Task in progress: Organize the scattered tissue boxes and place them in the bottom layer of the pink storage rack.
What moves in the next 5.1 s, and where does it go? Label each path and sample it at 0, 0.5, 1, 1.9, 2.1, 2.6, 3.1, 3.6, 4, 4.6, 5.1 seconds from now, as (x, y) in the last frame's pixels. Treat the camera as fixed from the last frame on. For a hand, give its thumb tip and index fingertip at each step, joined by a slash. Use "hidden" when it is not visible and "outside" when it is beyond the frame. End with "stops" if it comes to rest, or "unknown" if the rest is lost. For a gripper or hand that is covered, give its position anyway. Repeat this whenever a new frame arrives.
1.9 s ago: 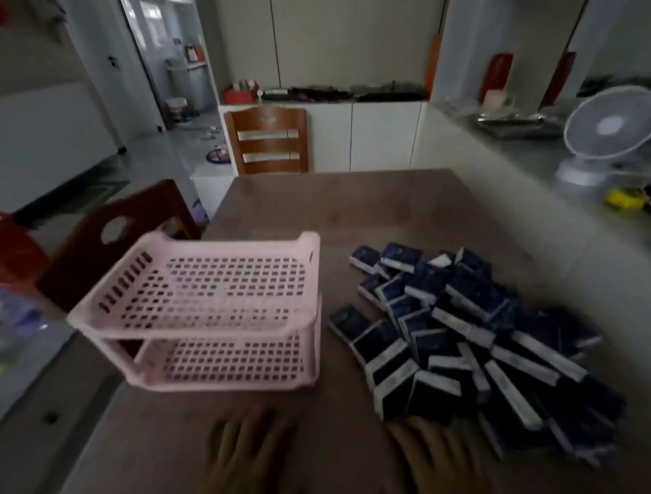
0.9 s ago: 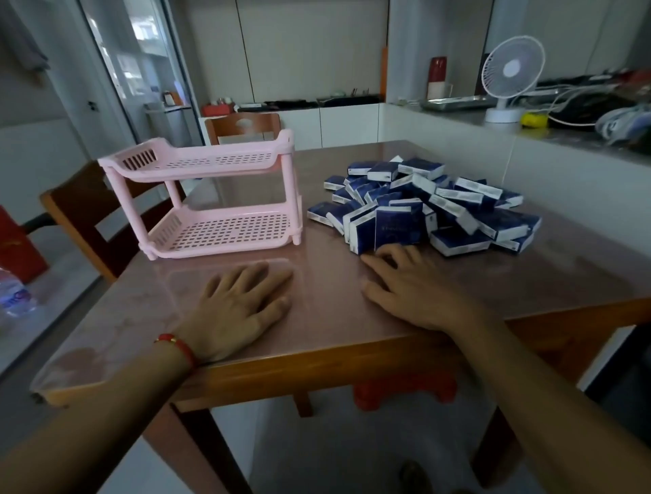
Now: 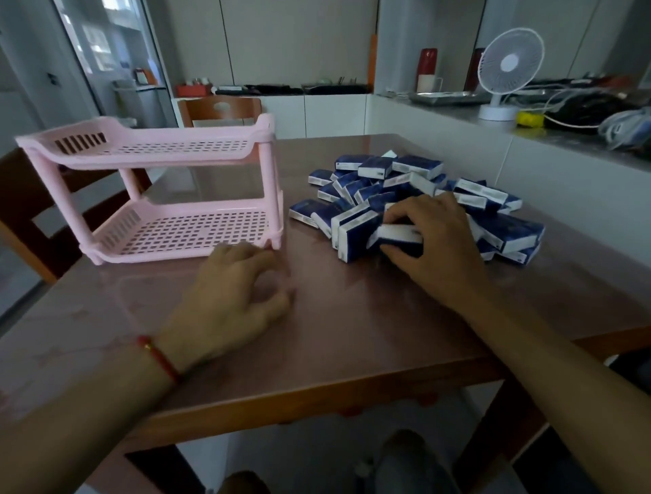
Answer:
blue tissue pack: (399, 237) (359, 257) (326, 233) (227, 240) (225, 244) (231, 193) (245, 188) stops
blue tissue pack: (402, 216) (402, 224) (400, 211) (247, 255) (245, 254) (236, 212) (249, 207) (252, 207) (251, 207) (245, 202) (245, 202)
left hand: (296, 288)/(289, 277) (353, 259)/(343, 232) (320, 236)/(320, 204) (238, 261)/(239, 219) (237, 274)/(235, 225) (226, 217)/(230, 186) (240, 210)/(242, 185) (243, 211)/(244, 184) (250, 214)/(241, 176) (254, 245)/(260, 243) (350, 251)/(345, 218)
right hand: (383, 245)/(390, 221) (418, 227)/(414, 194) (415, 204)/(411, 177) (246, 253)/(239, 202) (249, 249)/(247, 220) (267, 231)/(275, 203) (272, 230)/(277, 212) (273, 231)/(275, 213) (271, 231)/(277, 212) (378, 214)/(369, 201) (372, 228)/(366, 212)

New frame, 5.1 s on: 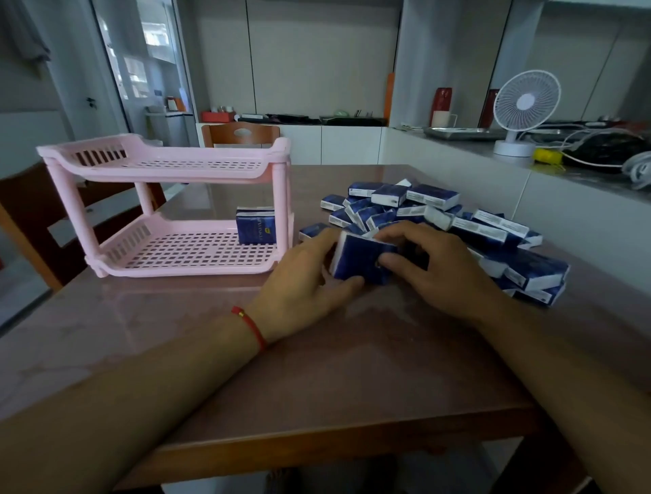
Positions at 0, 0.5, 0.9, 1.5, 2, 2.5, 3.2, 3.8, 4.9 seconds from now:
blue tissue pack: (362, 259) (313, 248) (300, 247) (312, 265) (224, 236) (245, 222) stops
blue tissue pack: (360, 248) (362, 254) (371, 254) (314, 284) (233, 262) (249, 242) (246, 240) (243, 239) (219, 232)
left hand: (359, 278)/(355, 243) (317, 274)/(301, 255) (304, 263)/(304, 246) (323, 311)/(324, 258) (233, 268)/(238, 234) (245, 247)/(253, 217) (253, 251)/(240, 202) (246, 252)/(228, 195) (329, 286)/(324, 240)
right hand: (383, 256)/(377, 238) (370, 262)/(349, 223) (382, 255)/(362, 227) (322, 300)/(320, 252) (325, 261)/(316, 238) (314, 232)/(300, 213) (302, 249)/(284, 220) (314, 242)/(297, 218) (332, 245)/(325, 230)

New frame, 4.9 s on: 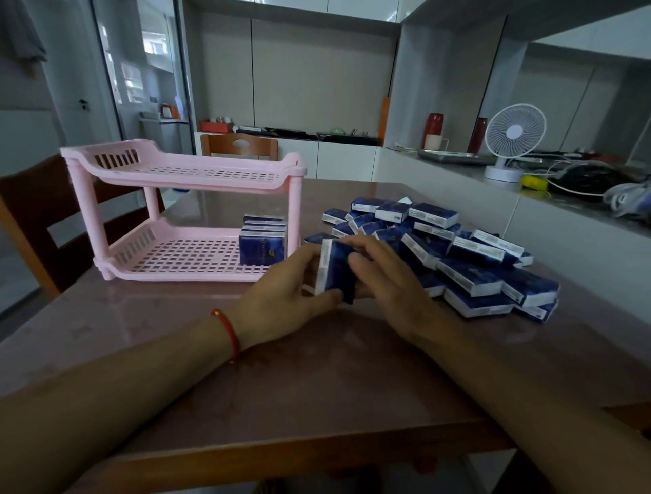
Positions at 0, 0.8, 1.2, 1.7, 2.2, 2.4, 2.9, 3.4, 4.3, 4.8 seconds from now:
blue tissue pack: (335, 270) (300, 278) (308, 276) (228, 227) (253, 237) (255, 240) stops
blue tissue pack: hidden (333, 299) (313, 300) (223, 253) (246, 257) stops
left hand: (342, 296)/(336, 252) (290, 285)/(307, 261) (323, 301)/(327, 268) (230, 251)/(240, 230) (253, 259)/(257, 229) (260, 264)/(257, 224) (247, 265)/(236, 217) (254, 266)/(253, 239) (242, 201)/(246, 213) (238, 183)/(276, 220)
right hand: (346, 257)/(338, 242) (346, 325)/(334, 279) (328, 322)/(319, 272) (335, 287)/(325, 289) (324, 247)/(321, 233) (313, 241)/(315, 223) (310, 261)/(304, 241) (285, 274)/(278, 241) (281, 276)/(280, 227) (257, 288)/(260, 227)

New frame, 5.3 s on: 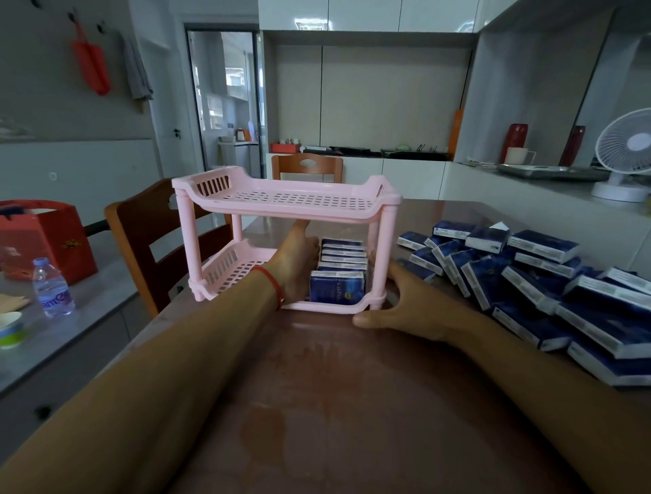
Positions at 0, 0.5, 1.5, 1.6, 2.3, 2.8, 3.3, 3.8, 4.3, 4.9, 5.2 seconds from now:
blue tissue pack: (531, 326) (531, 326) (513, 321) (510, 325) (463, 358) (433, 338) (388, 308) (344, 310) (352, 303) (284, 237) (300, 241)
blue tissue pack: (608, 328) (608, 328) hidden hidden (585, 331) (567, 336) (507, 327) (390, 330) (370, 332) (287, 261) (300, 258)
left hand: (316, 210)/(347, 249) (319, 207)/(353, 246) (337, 300)/(345, 290) (395, 323)/(406, 315) (462, 380)/(493, 318) (438, 369)/(459, 308) (385, 273)/(407, 304) (350, 311)/(360, 301) (357, 343)/(361, 296) (283, 264)/(286, 233) (294, 261)/(303, 238)
right hand: (353, 317)/(361, 253) (353, 319)/(359, 259) (515, 341)/(520, 304) (519, 352)/(508, 317) (587, 348)/(602, 314) (589, 318)/(572, 316) (517, 303)/(491, 299) (385, 311)/(375, 293) (367, 327)/(371, 289) (363, 327)/(360, 324) (388, 302)/(391, 319)

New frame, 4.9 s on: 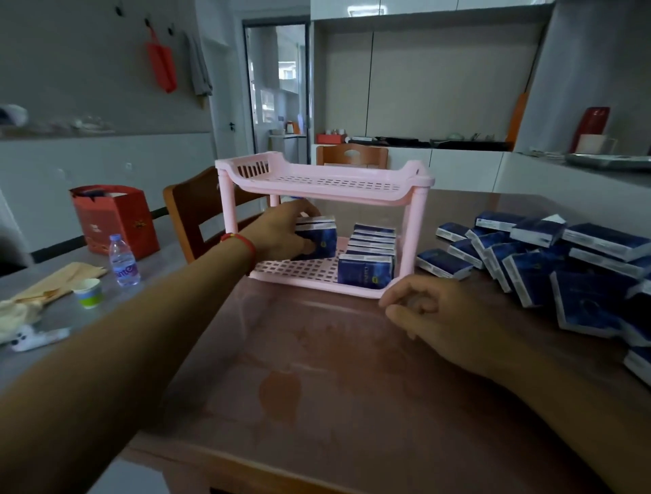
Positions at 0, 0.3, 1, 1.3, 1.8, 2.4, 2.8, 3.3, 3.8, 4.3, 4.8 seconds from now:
blue tissue pack: (315, 220) (332, 226) stops
blue tissue pack: (315, 241) (330, 242) (331, 241) stops
blue tissue pack: outside outside outside outside outside (532, 361) (509, 349) (485, 309) (439, 315) (389, 294) (305, 232)
blue tissue pack: outside outside outside outside outside outside outside outside (494, 348) (392, 329) (304, 258)
left hand: (313, 246)/(318, 216) (325, 245)/(336, 223) (318, 241)/(324, 201) (329, 245)/(336, 234) (434, 346)/(462, 344) (588, 434)/(571, 332) (539, 386)/(541, 336) (505, 278)/(484, 324) (488, 306)/(473, 306) (391, 342)/(395, 301) (304, 267)/(308, 234)
right hand: (385, 310)/(381, 307) (414, 288)/(414, 305) (405, 291)/(407, 311) (407, 288)/(409, 307) (532, 309)/(531, 297) (571, 404)/(558, 351) outside outside (501, 373)/(478, 294) (407, 329)/(406, 286) (418, 330)/(403, 303)

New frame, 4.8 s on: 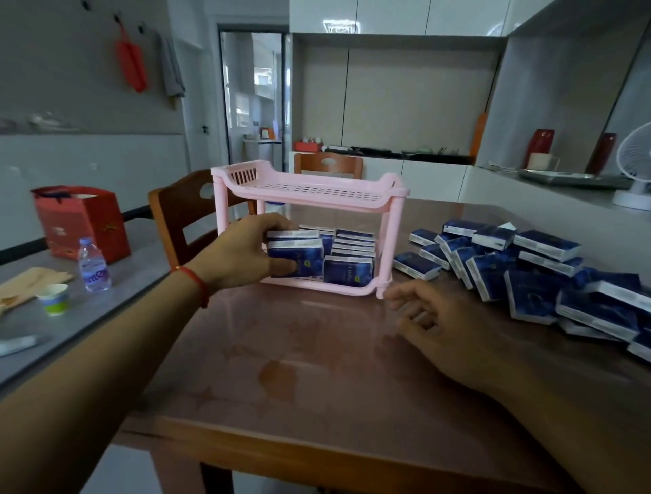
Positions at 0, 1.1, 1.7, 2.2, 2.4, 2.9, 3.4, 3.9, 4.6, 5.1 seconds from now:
blue tissue pack: (293, 235) (314, 237) stops
blue tissue pack: (296, 258) (311, 253) stops
blue tissue pack: (644, 295) (644, 295) (644, 295) (644, 295) (639, 294) (629, 293) (566, 326) (538, 343) (521, 337) (493, 311)
blue tissue pack: outside outside outside outside outside outside outside outside (610, 385) (500, 340)
left hand: (295, 266)/(297, 236) (307, 263)/(302, 223) (289, 257)/(294, 226) (413, 325)/(431, 305) (492, 337)/(508, 314) (485, 338)/(520, 321) (587, 335)/(564, 265) (544, 334)/(555, 309) (498, 330)/(531, 314) (496, 356)/(500, 300)
right hand: (397, 320)/(384, 296) (396, 323)/(388, 284) (404, 321)/(397, 291) (474, 318)/(471, 295) (614, 337)/(617, 313) outside/(638, 285) (592, 316)/(572, 300) outside (603, 413)/(601, 347) (504, 353)/(510, 300)

